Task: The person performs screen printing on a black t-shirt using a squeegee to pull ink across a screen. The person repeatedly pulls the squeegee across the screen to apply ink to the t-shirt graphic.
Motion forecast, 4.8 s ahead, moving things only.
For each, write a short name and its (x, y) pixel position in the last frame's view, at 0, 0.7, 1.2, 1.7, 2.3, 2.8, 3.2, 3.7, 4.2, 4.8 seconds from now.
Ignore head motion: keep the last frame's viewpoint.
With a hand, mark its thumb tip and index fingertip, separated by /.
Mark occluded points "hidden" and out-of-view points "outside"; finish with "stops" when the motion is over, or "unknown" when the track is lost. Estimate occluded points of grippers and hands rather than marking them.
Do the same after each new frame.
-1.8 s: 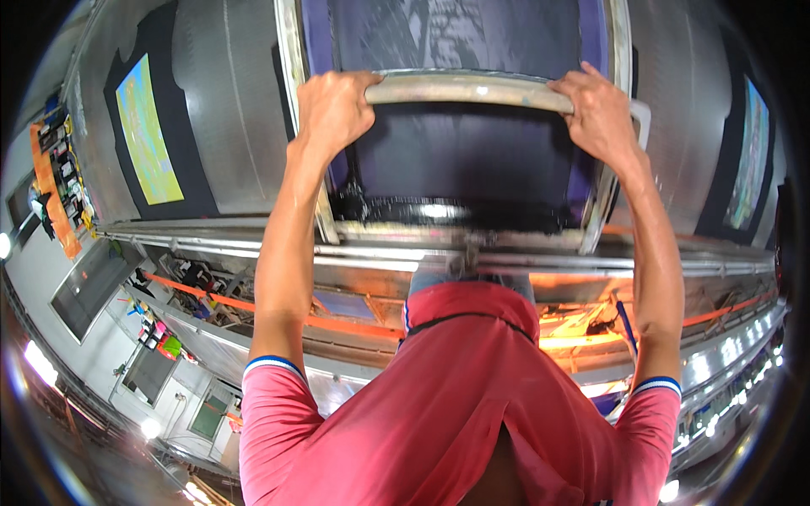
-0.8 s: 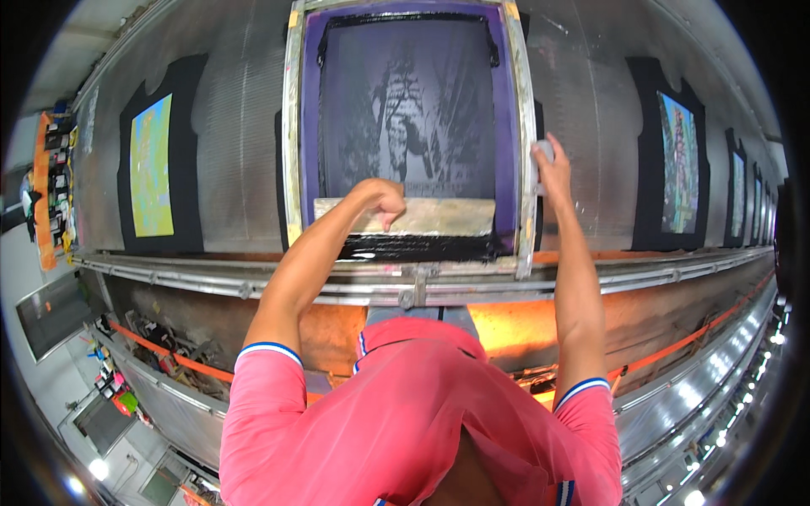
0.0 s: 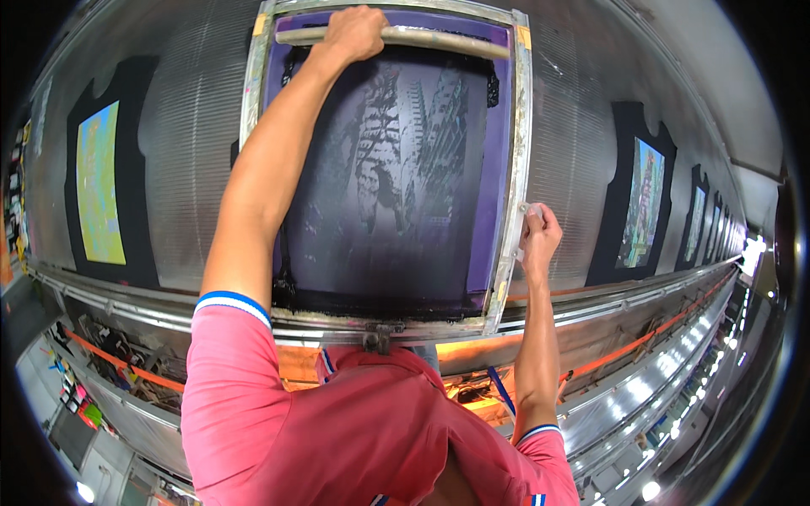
wooden squeegee: (395, 38) (373, 310) (350, 304) (348, 296) (321, 287) (320, 278) (308, 279) (281, 292) (265, 292) (275, 271)
purple-edged printing screen frame: (386, 164) (382, 157) (377, 139) (341, 115) (318, 138) (318, 143) (302, 138) (277, 141) (263, 146) (276, 142)
left hand: (368, 35)/(381, 30) (360, 321)/(367, 299) (343, 308)/(347, 297) (328, 308)/(339, 287) (297, 296)/(309, 276) (294, 288)/(306, 270) (275, 295)/(287, 274) (264, 311)/(258, 284) (249, 303)/(244, 284) (253, 285)/(252, 268)
right hand: (531, 211)/(530, 205) (535, 185)/(535, 176) (550, 189)/(545, 182) (507, 189)/(499, 179) (462, 182)/(460, 175) (453, 176)/(449, 171) (432, 180)/(429, 170) (422, 193)/(423, 183) (418, 197)/(425, 177) (422, 187)/(425, 181)

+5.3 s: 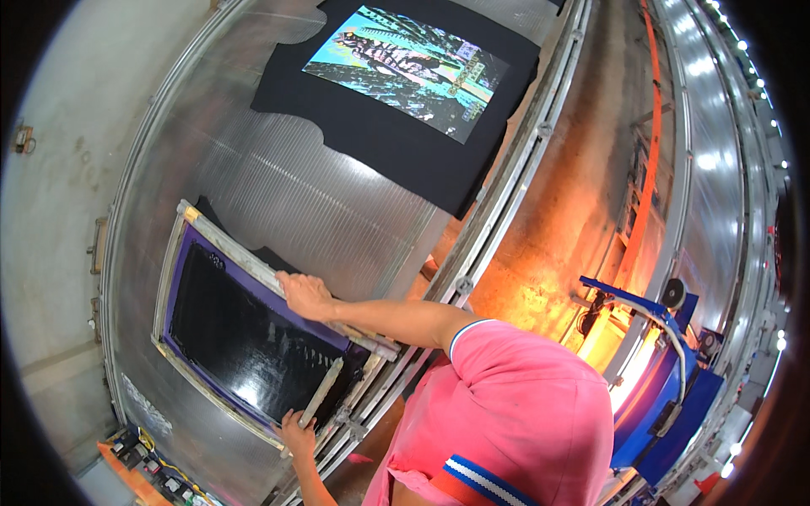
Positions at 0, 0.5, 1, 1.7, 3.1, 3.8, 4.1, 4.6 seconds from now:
wooden squeegee: (319, 396) (323, 392) (296, 392) (173, 287) (230, 350) (209, 325) (291, 393) (314, 396)
purple-edged printing screen frame: (253, 339) (252, 341) (248, 339) (260, 365) stops
left hand: (312, 420)/(303, 414) (312, 416)/(308, 403) (292, 415)/(286, 399) (171, 326)/(167, 321) (230, 388)/(223, 379) (204, 361)/(202, 354) (276, 425)/(274, 409) (306, 412)/(305, 408)
right hand: (287, 285)/(285, 277) (287, 270)/(290, 267) (271, 292)/(273, 277) (186, 250)/(181, 244) (241, 307)/(241, 305) (224, 283)/(216, 282) (310, 346)/(301, 351) (292, 368)/(275, 336)

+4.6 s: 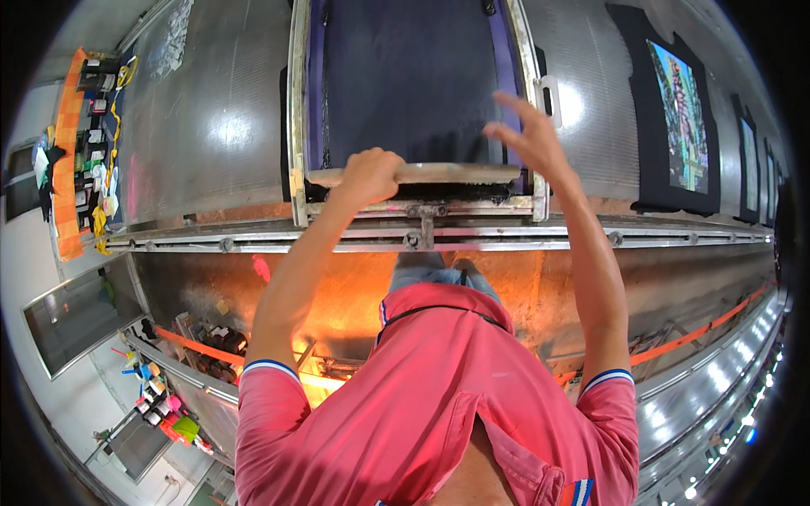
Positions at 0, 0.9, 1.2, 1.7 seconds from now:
wooden squeegee: (415, 175) outside outside (408, 183)
left hand: (384, 178)/(384, 173) outside outside (390, 190)/(397, 167)
right hand: (493, 131)/(503, 97) (559, 98)/(560, 98) (560, 92)/(563, 93) (552, 71)/(558, 73)

